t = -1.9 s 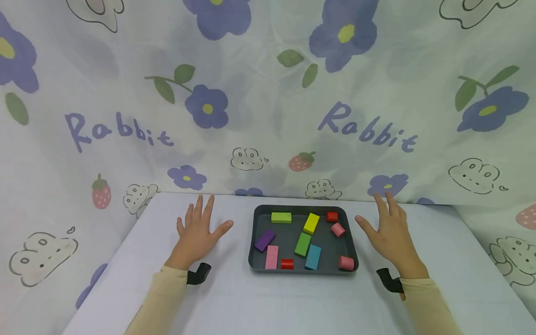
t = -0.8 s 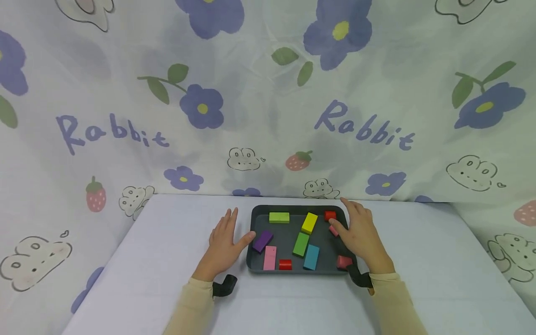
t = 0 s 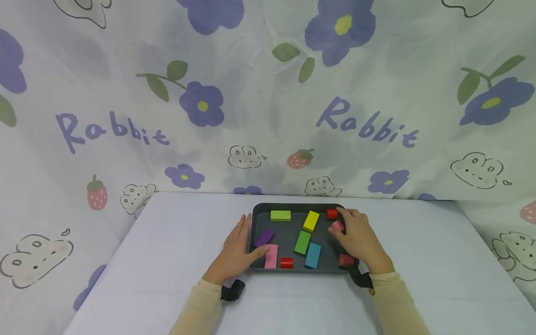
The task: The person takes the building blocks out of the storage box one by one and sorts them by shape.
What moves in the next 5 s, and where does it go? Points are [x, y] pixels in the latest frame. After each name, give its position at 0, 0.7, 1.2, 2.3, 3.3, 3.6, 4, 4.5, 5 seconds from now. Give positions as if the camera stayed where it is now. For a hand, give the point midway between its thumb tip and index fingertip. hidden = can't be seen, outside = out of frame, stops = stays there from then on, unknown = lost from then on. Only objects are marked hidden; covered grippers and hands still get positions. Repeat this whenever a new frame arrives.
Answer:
pink cylinder block: [337, 225] [337, 225] [335, 231] [338, 238] [338, 229] [340, 224] [344, 220] [351, 213] [357, 208]
left hand: [249, 232] [257, 240] unknown
right hand: [326, 219] [326, 232] [327, 236] [332, 244] [328, 232] [330, 227] [335, 222] [342, 213] [349, 208]

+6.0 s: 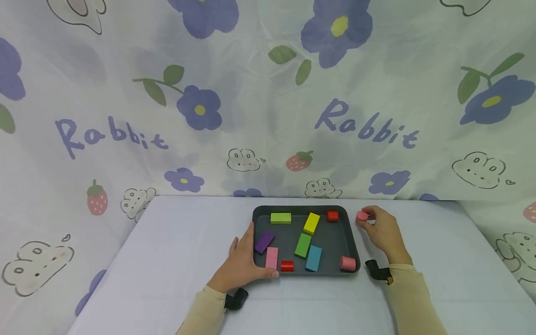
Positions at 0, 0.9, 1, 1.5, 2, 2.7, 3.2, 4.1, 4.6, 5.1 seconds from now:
right hand: [354, 217] [354, 219] [354, 218] [353, 214] [345, 215] [333, 230] [332, 241] [335, 257] [333, 264] [332, 261]

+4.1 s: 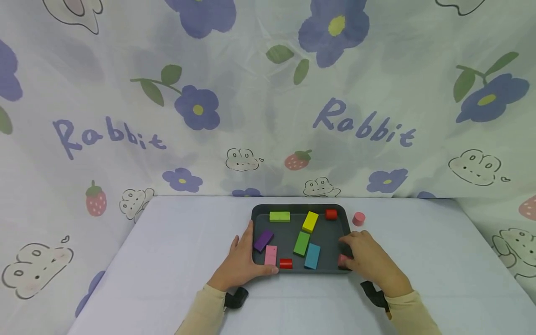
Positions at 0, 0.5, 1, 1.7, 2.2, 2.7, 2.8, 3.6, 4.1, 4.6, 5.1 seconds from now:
pink cylinder block: [343, 262] [343, 260] [343, 256] [339, 243] [341, 236] [344, 231] [345, 230] [353, 221] [361, 216] [367, 214] [371, 210]
right hand: [334, 255] [332, 262] [331, 259] [328, 246] [331, 240] [335, 234] [336, 233] [345, 222] [353, 218] [359, 214] [363, 211]

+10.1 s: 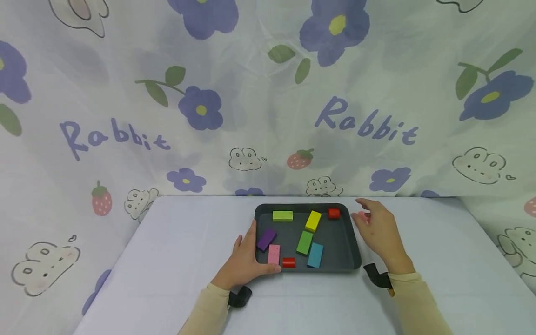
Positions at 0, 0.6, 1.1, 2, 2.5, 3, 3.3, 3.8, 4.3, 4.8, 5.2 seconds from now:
red cylinder block: [334, 213] [334, 213] [334, 213] hidden hidden hidden [330, 218] [333, 213] [339, 212] [346, 215] [352, 215]
right hand: [349, 207] [331, 202] [326, 202] [320, 213] [324, 213] [323, 218] [324, 218] [324, 215] [329, 214] [336, 217] [342, 216]

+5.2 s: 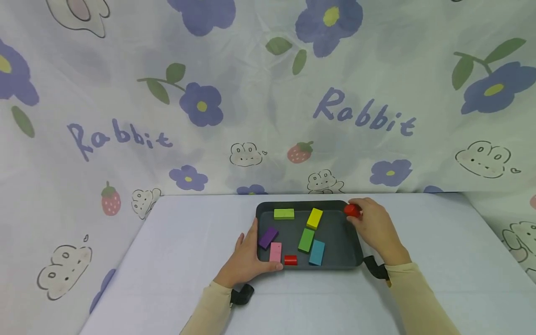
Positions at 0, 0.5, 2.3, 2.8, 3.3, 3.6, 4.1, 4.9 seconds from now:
red cylinder block: [352, 210] [360, 208] [384, 202] [387, 204] [389, 205] [390, 207] [391, 210] [389, 213]
right hand: [342, 212] [351, 209] [376, 203] [379, 204] [382, 206] [382, 207] [383, 211] [382, 214]

